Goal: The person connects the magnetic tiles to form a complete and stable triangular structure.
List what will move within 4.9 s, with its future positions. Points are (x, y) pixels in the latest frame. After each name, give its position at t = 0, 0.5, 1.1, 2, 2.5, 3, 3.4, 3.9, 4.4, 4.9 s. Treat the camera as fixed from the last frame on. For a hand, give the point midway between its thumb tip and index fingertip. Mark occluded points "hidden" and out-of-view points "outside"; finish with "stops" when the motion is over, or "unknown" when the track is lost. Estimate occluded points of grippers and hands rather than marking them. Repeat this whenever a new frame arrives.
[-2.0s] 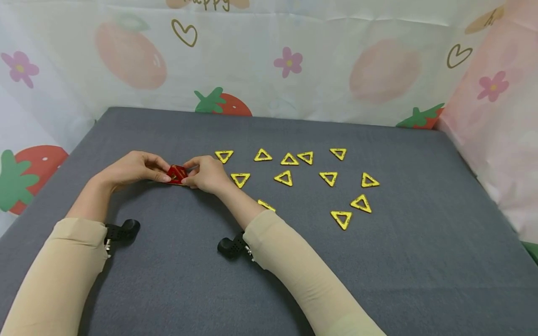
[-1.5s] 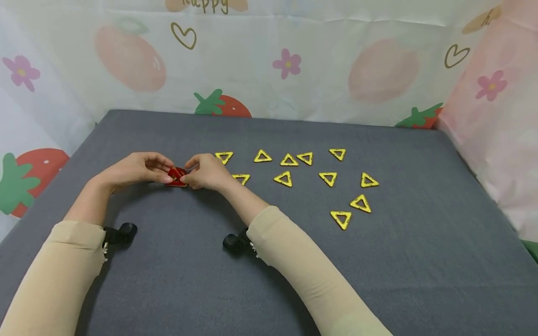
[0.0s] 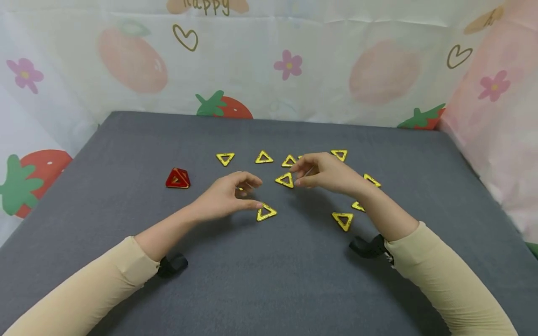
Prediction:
yellow and red triangular magnetic tile: (343, 220) (343, 220) (343, 221) (344, 220) (343, 220) (333, 216) (310, 217) (282, 228) (278, 232) (278, 234)
left hand: (259, 192) (262, 207) stops
right hand: (288, 177) (318, 198) (332, 218) (333, 219) (331, 218) (323, 211) (303, 211) (276, 221) (271, 224) (271, 225)

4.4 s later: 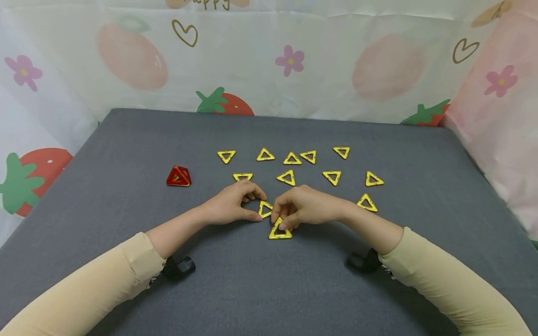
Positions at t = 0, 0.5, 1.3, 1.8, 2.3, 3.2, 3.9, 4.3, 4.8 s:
yellow and red triangular magnetic tile: (266, 210) (265, 210) (266, 210) (265, 209) (262, 212) (269, 227) (272, 228) stops
left hand: (262, 206) (262, 206) (262, 206) (261, 204) (260, 205) (266, 222) (270, 228) stops

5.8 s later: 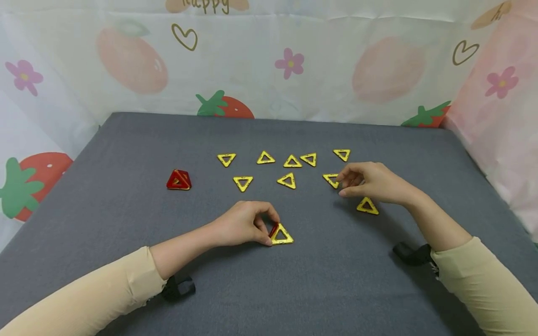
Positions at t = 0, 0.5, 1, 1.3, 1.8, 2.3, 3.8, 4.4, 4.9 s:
yellow and red triangular magnetic tile: (367, 207) (367, 207) (366, 206) (366, 206) (367, 205) (354, 201) (292, 226) (288, 229) (286, 229)
right hand: (331, 188) (356, 196) (359, 200) (358, 202) (359, 202) (344, 196) (289, 219) (284, 228) (282, 229)

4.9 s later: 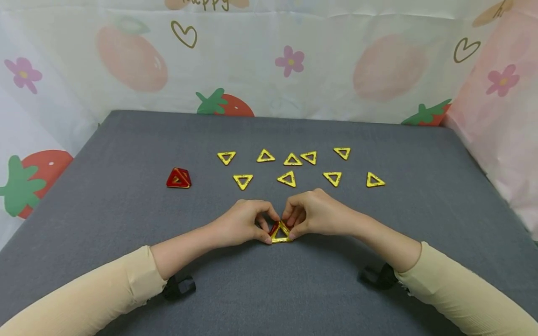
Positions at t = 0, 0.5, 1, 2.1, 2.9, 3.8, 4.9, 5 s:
right hand: (282, 228) (281, 229) (281, 228) (280, 225) (284, 220) (353, 171) (359, 177) (358, 177)

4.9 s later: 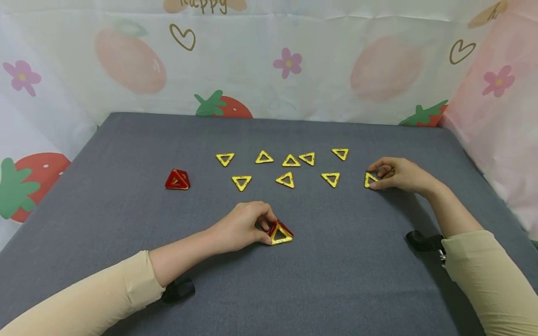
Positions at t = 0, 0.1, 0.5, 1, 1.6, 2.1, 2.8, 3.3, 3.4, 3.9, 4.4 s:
yellow and red triangular magnetic tile: (371, 181) (370, 181) (372, 181) (375, 180) (362, 183) (335, 196) (299, 227) (282, 241) (279, 240) (278, 239) (280, 235)
right hand: (357, 177) (357, 178) (358, 179) (363, 178) (352, 179) (330, 195) (295, 222) (281, 239) (279, 239) (277, 233) (279, 230)

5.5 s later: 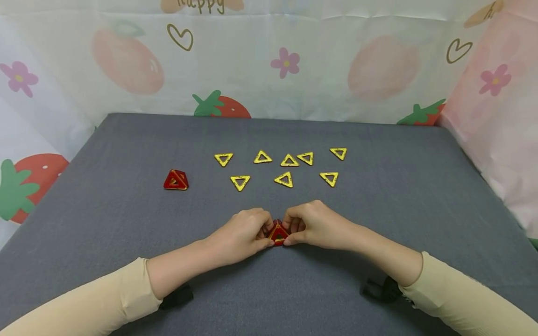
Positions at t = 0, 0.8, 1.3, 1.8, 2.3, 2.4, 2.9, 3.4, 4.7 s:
left hand: (268, 233) (269, 231) (269, 231) (269, 231) (270, 232) (270, 233) (270, 232) (283, 229) (282, 229)

